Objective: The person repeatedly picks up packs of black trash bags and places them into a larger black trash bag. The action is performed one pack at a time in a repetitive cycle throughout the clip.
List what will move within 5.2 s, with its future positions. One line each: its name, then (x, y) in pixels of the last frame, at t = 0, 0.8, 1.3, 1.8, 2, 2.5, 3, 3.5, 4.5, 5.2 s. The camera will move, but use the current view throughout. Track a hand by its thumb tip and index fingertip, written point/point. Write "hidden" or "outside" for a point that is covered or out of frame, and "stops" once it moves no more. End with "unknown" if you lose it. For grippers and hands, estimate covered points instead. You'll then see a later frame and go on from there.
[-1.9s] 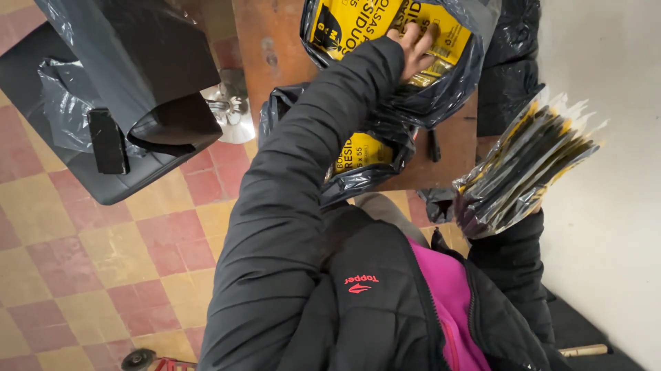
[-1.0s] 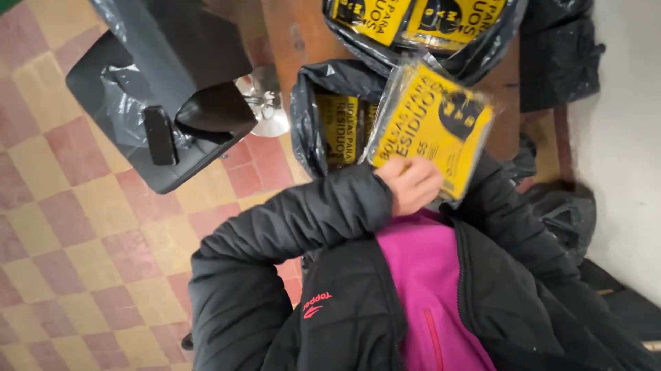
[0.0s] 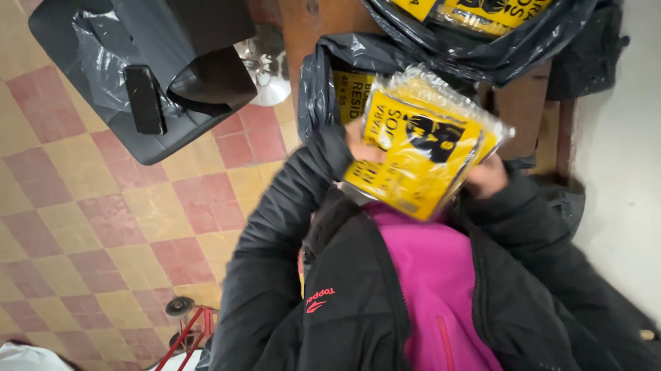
stack of yellow trash bag packs: (429, 142) (429, 174) (440, 117) (406, 111) (408, 110) (411, 97) (394, 98) (388, 108) stops
open black trash bag: (372, 88) (372, 88) (381, 101) (381, 91) (393, 92) (391, 92) (384, 110) (358, 108) (360, 91) (383, 78)
left hand: (385, 158)/(404, 124) (363, 134)/(396, 140) (395, 165)/(381, 132) (396, 185)/(401, 179) (397, 172)/(400, 169) (433, 128)/(450, 92) (422, 121)/(422, 87) (273, 92)/(272, 79) (305, 32)/(294, 26) (298, 41)/(285, 25)
right hand: (462, 153)/(447, 125) (456, 173)/(427, 158) (451, 133)/(445, 112) (414, 132)/(430, 107) (435, 128)/(449, 109) (472, 101)/(477, 97) (424, 146)/(418, 130) (480, 129)/(477, 114) (314, 86)/(310, 72) (338, 111)/(338, 113)

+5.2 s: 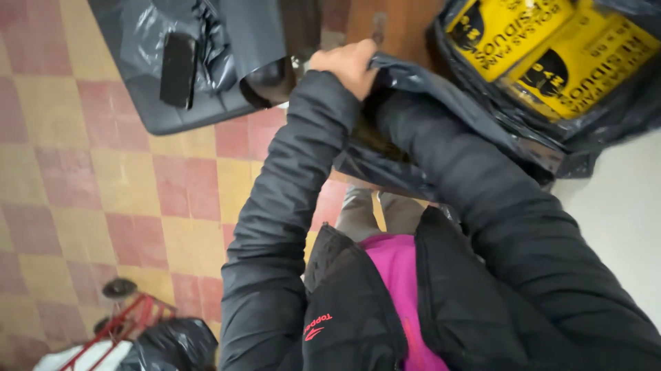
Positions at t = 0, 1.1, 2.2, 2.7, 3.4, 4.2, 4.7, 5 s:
stack of yellow trash bag packs: (504, 33) (481, 20) (473, 24) (525, 134) (489, 227) (482, 211) (475, 211) (477, 213)
yellow trash bag pack: hidden hidden hidden hidden (516, 233) (504, 217) (492, 216) (496, 219)
open black trash bag: (454, 132) (406, 137) stops
left hand: (376, 72)/(369, 54) (453, 37)/outside (445, 32)/(433, 4) (477, 105)/(475, 71) (455, 222)/(476, 178) (461, 219)/(443, 218) (470, 224)/(469, 213) (470, 223)/(472, 210)
right hand: (380, 142)/(377, 144) (483, 18)/outside (484, 17)/(497, 2) (546, 130)/(523, 103) (474, 195)/(452, 171) (502, 221)/(479, 195) (506, 225)/(480, 195) (510, 231)/(482, 199)

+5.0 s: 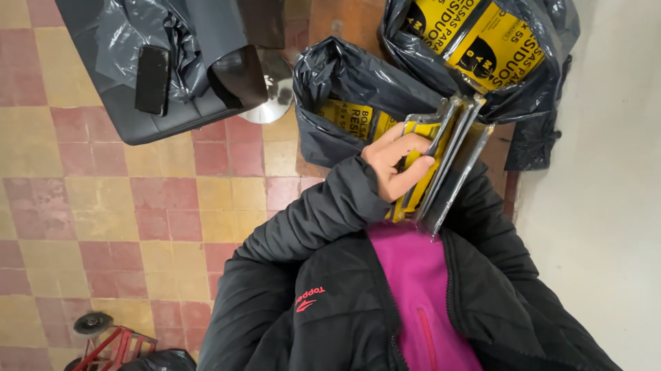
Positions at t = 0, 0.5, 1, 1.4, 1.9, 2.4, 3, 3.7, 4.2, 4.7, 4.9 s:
stack of yellow trash bag packs: (439, 165) (437, 160) (434, 160) (425, 159) (384, 124) (396, 176) (420, 204) (396, 152) (370, 133) (363, 133) (349, 119)
yellow trash bag pack: (462, 180) (450, 177) (437, 176) (433, 171) (465, 90) (422, 36) stops
open black trash bag: (364, 105) (364, 105) (364, 105) (364, 105) (364, 105) (364, 105) (364, 105) (384, 128) (389, 127) (389, 143) (391, 143)
left hand: (428, 159)/(428, 145) (431, 168)/(428, 149) (407, 161)/(422, 141) (409, 162)/(400, 147) (365, 134)/(353, 133) (363, 183)/(351, 178) (389, 206)/(387, 158) (367, 194)/(348, 179) (338, 150)/(315, 130) (337, 144)/(319, 142) (414, 118)/(407, 104)
right hand: (475, 190)/(448, 167) (453, 152)/(426, 129) (455, 158)/(428, 134) (448, 160)/(427, 140) (506, 83)/(491, 69) (451, 149)/(456, 120) (443, 203)/(430, 164) (416, 162)/(408, 148) (359, 154)/(347, 151) (387, 139)/(381, 136) (469, 72)/(480, 61)

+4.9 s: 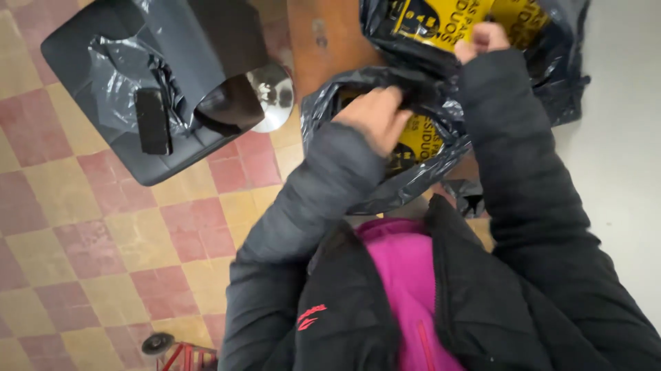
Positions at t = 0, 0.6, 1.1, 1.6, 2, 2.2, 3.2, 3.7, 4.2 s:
stack of yellow trash bag packs: (516, 23) (477, 35) (486, 43) (480, 46) (473, 78) (444, 121) (396, 184) (401, 183) (410, 174)
open black trash bag: (390, 139) (366, 129) stops
open black trash bag: (473, 43) (473, 43) (473, 43) (473, 43) (465, 23) (450, 68) stops
left hand: (407, 113)/(397, 100) (453, 39)/(430, 6) (457, 33)/(435, 5) (462, 30)/(430, 13) (457, 64)/(444, 33) (430, 134)/(421, 121) (384, 183)/(378, 159) (404, 186)/(388, 156) (394, 176)/(411, 155)
right hand: (461, 46)/(473, 30) (521, 18)/(524, 4) (495, 39)/(511, 10) (491, 45)/(507, 15) (479, 61)/(491, 34) (443, 103)/(437, 75) (449, 175)/(434, 151) (429, 149)/(411, 128) (436, 139)/(414, 122)

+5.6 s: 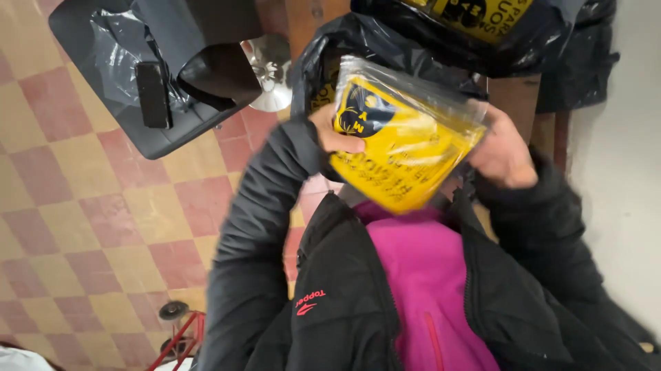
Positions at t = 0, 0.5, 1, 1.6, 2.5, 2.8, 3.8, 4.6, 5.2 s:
stack of yellow trash bag packs: (405, 136) (404, 129) (414, 162) (424, 130) (410, 98) (404, 119) stops
open black trash bag: (372, 72) (372, 72) (372, 72) (372, 98) (378, 98) (376, 102) (383, 116) (379, 118) (385, 109)
left hand: (360, 137)/(375, 111) (389, 111)/(391, 93) (395, 122)/(399, 119) (371, 132)/(380, 115) (397, 179)/(399, 170) (415, 194)/(420, 186) (338, 140)/(341, 115) (298, 141)/(299, 128) (270, 138)/(272, 122)
right hand: (475, 168)/(458, 107) (422, 135)/(425, 105) (443, 162)/(451, 143) (442, 133)/(441, 114) (430, 94)/(437, 78) (441, 109)/(456, 81) (453, 161)/(455, 116) (434, 164)/(433, 157) (496, 143)/(496, 126)

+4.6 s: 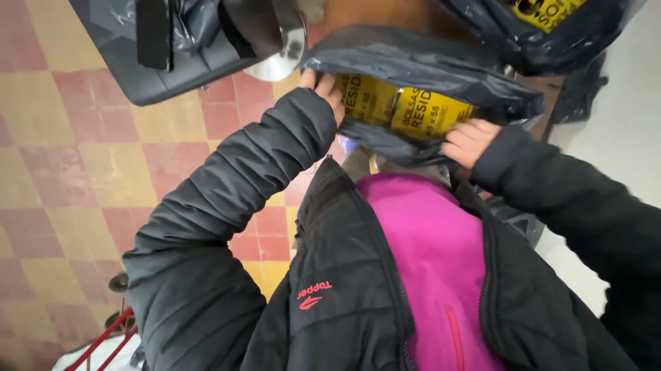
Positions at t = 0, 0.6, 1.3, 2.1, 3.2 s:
open black trash bag: (418, 95) (430, 84) (435, 108) (421, 71) (441, 70)
left hand: (328, 106)/(329, 92) (307, 95)/(311, 78) (401, 63)/(389, 56) (351, 74)/(340, 66) (338, 120)/(327, 59)
right hand: (466, 150)/(465, 143) (526, 138)/(527, 121) (422, 165)/(424, 158) (474, 109)/(477, 107) (536, 124)/(580, 84)

